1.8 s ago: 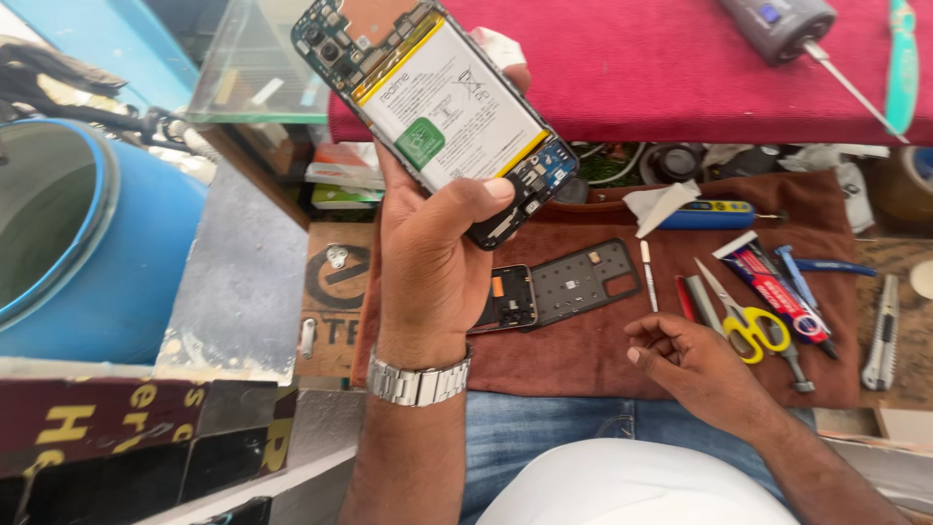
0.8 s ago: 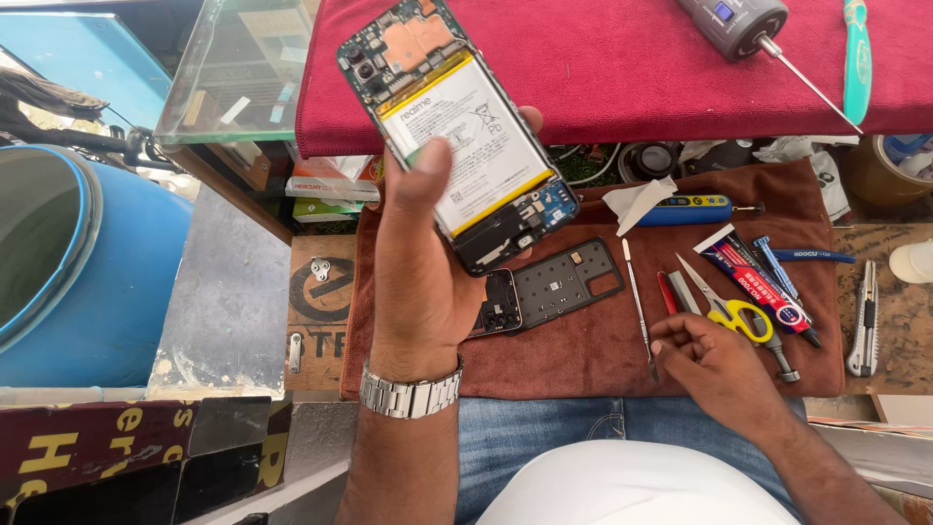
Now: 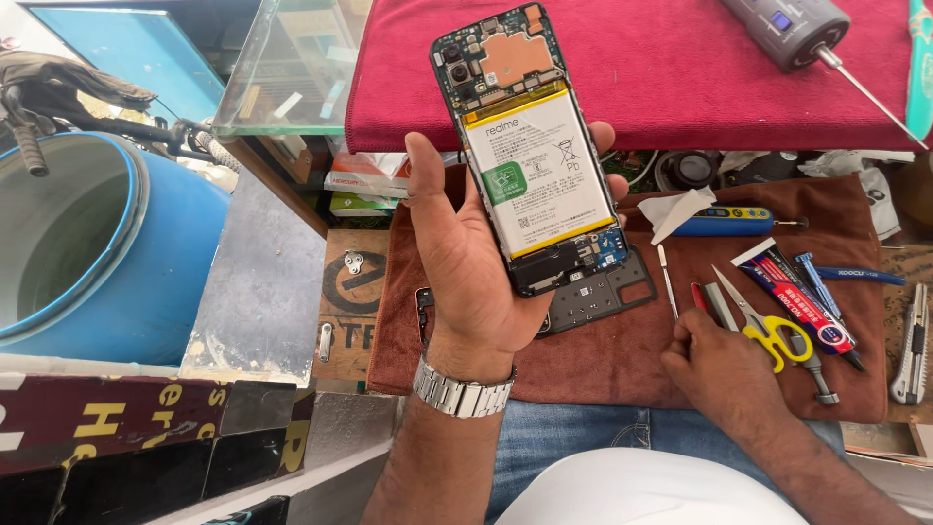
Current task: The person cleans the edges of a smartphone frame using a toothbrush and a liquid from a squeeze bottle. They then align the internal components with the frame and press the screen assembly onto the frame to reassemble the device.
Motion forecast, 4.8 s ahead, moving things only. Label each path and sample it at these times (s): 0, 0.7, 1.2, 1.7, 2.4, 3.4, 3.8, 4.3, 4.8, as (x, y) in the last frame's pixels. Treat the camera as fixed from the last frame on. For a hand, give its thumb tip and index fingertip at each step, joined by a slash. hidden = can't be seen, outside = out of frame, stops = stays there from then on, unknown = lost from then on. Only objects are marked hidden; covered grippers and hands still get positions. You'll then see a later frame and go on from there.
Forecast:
opened smartphone with exposed battery: (529, 152) (411, 132) (405, 129) (586, 164) (612, 185) (635, 195) (641, 203) (654, 225) (660, 235)
pink-edged black phone frame: (430, 314) (478, 303) (595, 332) (733, 494) (873, 397) (894, 381) (914, 286) (728, 221) (695, 230)
left hand: (399, 157)/(547, 125) (273, 151)/(430, 102) (273, 155)/(426, 92) (467, 154)/(611, 121) (506, 162)/(639, 137) (532, 171)/(658, 149) (536, 174)/(670, 157) (577, 212)/(696, 181) (580, 209)/(707, 189)
right hand: (672, 352)/(687, 340) (545, 342)/(532, 253) (662, 323)/(679, 226) (803, 427)/(668, 316) (908, 359)/(711, 293) outside/(732, 258) outside/(761, 223) (678, 263)/(745, 157) (647, 270)/(709, 170)

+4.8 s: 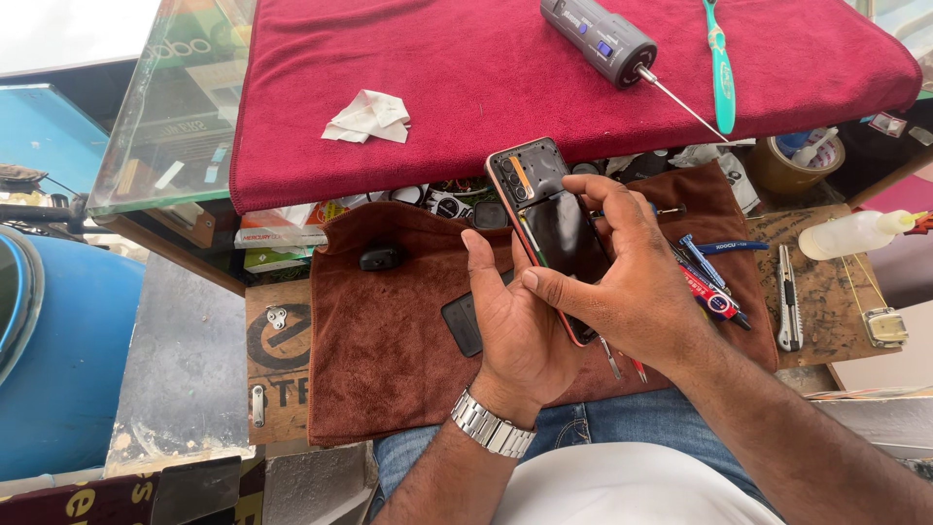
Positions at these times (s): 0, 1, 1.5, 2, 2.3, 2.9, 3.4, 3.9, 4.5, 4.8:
opened smartphone with exposed battery: (536, 248) (418, 200) (407, 196) (329, 194) (327, 178) (347, 204) (390, 321) (408, 317) (430, 313) (431, 312)
pink-edged black phone frame: (557, 241) (551, 355) (559, 359) stops
left hand: (460, 235)/(570, 200) (293, 217)/(424, 146) (287, 213)/(407, 145) (225, 212)/(324, 157) (234, 198)/(330, 140) (258, 198)/(383, 179) (382, 321)/(373, 297) (400, 309)/(392, 296) (419, 307)/(403, 283) (422, 306)/(406, 277)
right hand: (528, 282)/(566, 184) (569, 398)/(534, 325) (541, 332)/(531, 268) (509, 212)/(515, 157) (506, 198)/(511, 151) (507, 189)/(518, 137) (567, 177)/(565, 157) (683, 289)/(678, 275) (660, 302)/(659, 289) (626, 326)/(637, 305)

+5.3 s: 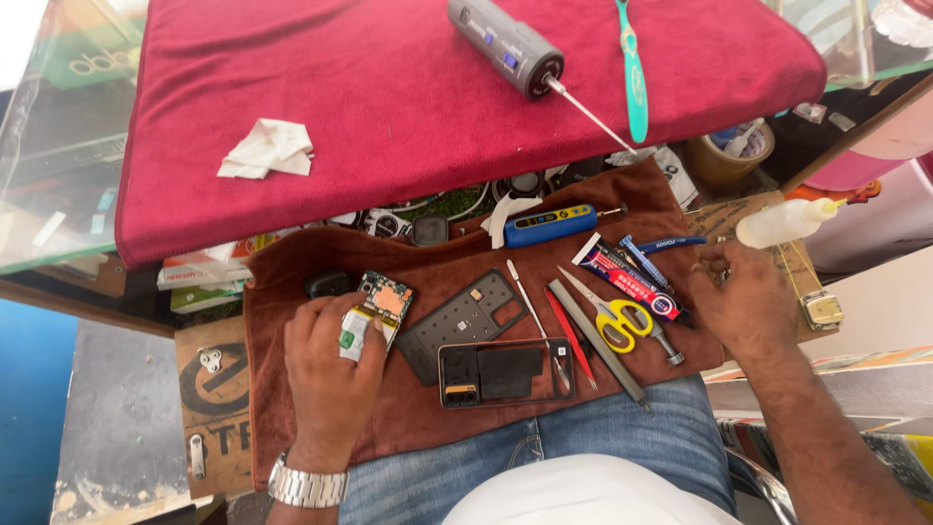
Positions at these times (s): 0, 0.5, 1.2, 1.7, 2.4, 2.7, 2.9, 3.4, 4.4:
teal toothbrush: (631, 63) (619, 56) (496, 325) (552, 370) (557, 374) (556, 371) (550, 368) (555, 377) (757, 319)
translucent squeeze bottle with yellow nozzle: (784, 223) (784, 223) (784, 223) (726, 217) (692, 209) (679, 228) (747, 212) (772, 213) (772, 213)
left hand: (374, 325)/(363, 297) (528, 328)/(521, 297) (527, 289)/(541, 257) (575, 326)/(597, 312) (585, 328)/(599, 341) (577, 322)/(598, 321) (568, 312)/(595, 310) (577, 322)/(605, 333) (543, 434)/(564, 330)
right hand: (696, 269)/(707, 255) (635, 111)/(668, 104) (744, 256)/(802, 253) (714, 234)/(738, 197) (681, 231)/(657, 209) (686, 247)/(689, 203) (717, 223)/(758, 191) (747, 229)/(800, 214) (801, 251)/(784, 272)

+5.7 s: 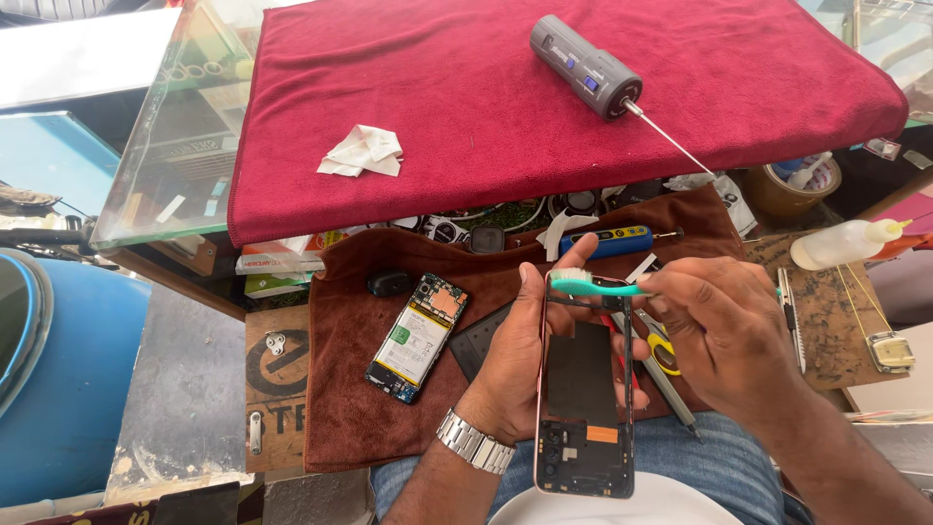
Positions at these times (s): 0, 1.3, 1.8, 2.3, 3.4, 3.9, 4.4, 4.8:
pink-edged black phone frame: (585, 384) (570, 371) (562, 369) (574, 374) (581, 319) (582, 328) (596, 335) (604, 338)
teal toothbrush: (659, 290) (667, 304) (686, 307) (667, 308) (675, 326) (734, 345) (717, 340) (715, 384)
left hand: (518, 264)/(593, 244) (518, 260)/(580, 236) (513, 263)/(573, 238) (525, 267)/(587, 242) (577, 358)/(585, 250) (599, 419)/(569, 264) (614, 426)/(584, 271) (614, 436)/(595, 278)
right hand: (659, 304)/(646, 278) (655, 309)/(652, 293) (662, 309)/(662, 294) (660, 314)/(659, 297) (675, 344)/(657, 316) (734, 362)/(722, 329) (723, 361)/(727, 329) (713, 368)/(704, 332)

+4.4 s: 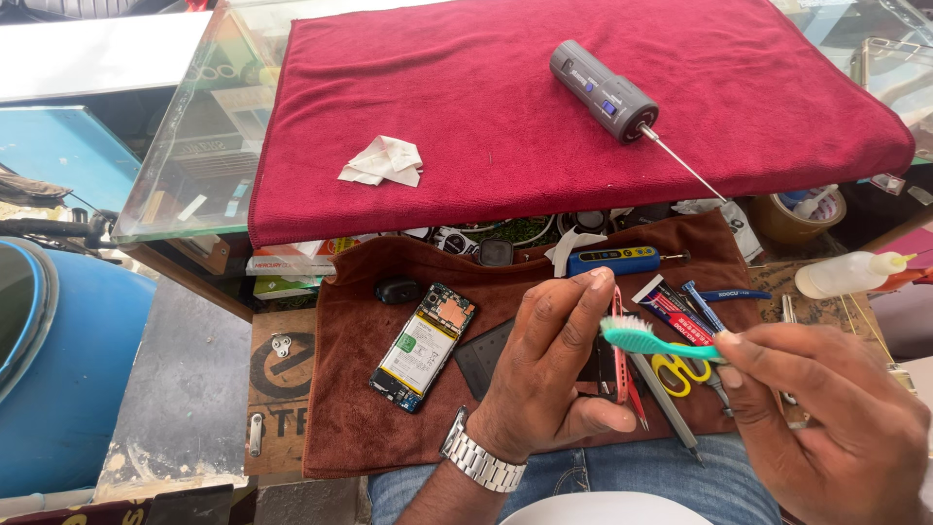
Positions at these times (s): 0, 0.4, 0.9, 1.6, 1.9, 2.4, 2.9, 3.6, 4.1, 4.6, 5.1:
pink-edged black phone frame: (617, 347) (625, 351) (629, 351) (632, 353) (627, 352) (625, 360) (627, 361) (633, 422) (614, 402) (531, 334) (439, 309)
teal toothbrush: (729, 357) (725, 400) (724, 390) (699, 384) (720, 392) (768, 360) (751, 344) (703, 323) (722, 315) (725, 311) (675, 350)
left hand: (629, 438)/(603, 284) (630, 447)/(613, 291) (635, 454)/(616, 297) (644, 452)/(619, 291) (635, 447)/(615, 292) (624, 453)/(617, 287) (630, 445)/(623, 283) (550, 286)/(647, 278) (532, 284)/(613, 266) (436, 257)/(521, 220) (318, 305)/(408, 195)
right hand: (734, 379)/(739, 347) (724, 385)/(716, 349) (731, 399)/(723, 365) (706, 399)/(689, 367) (728, 400)/(702, 368) (786, 376)/(777, 338) (747, 364)/(766, 338) (709, 335)/(713, 310) (707, 319)/(709, 299) (733, 324)/(735, 308) (688, 359)/(677, 342)

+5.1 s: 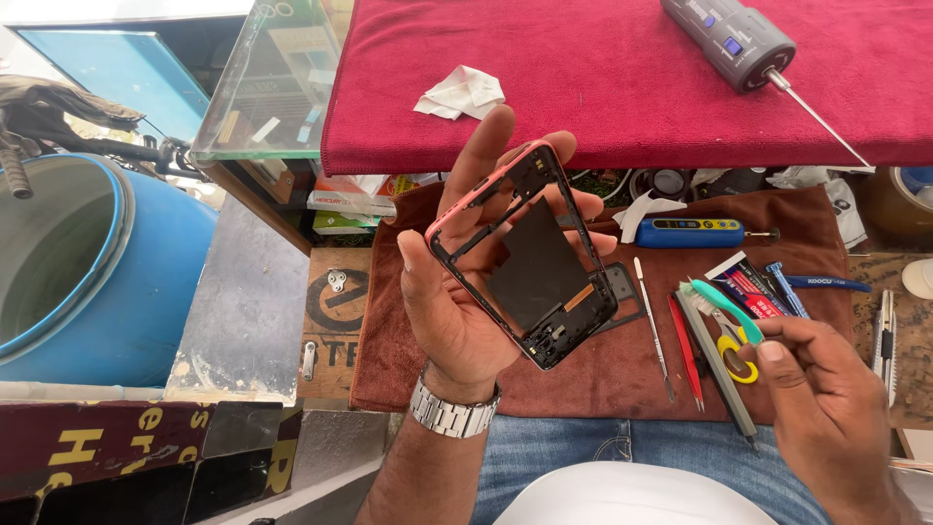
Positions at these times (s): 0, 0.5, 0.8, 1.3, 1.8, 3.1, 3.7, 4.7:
opened smartphone with exposed battery: (512, 294) (512, 294) (512, 294) (512, 294) (512, 294) (497, 300) (605, 299) (783, 318)
pink-edged black phone frame: (522, 255) (544, 265) (656, 353) (616, 312) (492, 493) (762, 473) (820, 403) (849, 368)
teal toothbrush: (755, 338) (820, 284) (796, 294) (818, 299) (818, 299) (818, 299) (818, 299) hidden
left hand: (399, 236)/(497, 128) (403, 202)/(501, 140) (541, 224)/(650, 190) (468, 293)/(513, 186) (496, 204)/(488, 213) (493, 313)/(470, 265) (562, 269)/(627, 236) (566, 230)/(726, 232)
right hand: (772, 349)/(760, 329) (827, 311)/(839, 299) (795, 307)/(820, 291) (670, 460)/(735, 321) (797, 418)/(701, 345) (797, 482)/(677, 391) (927, 416)/(719, 370) (910, 422)/(834, 295)

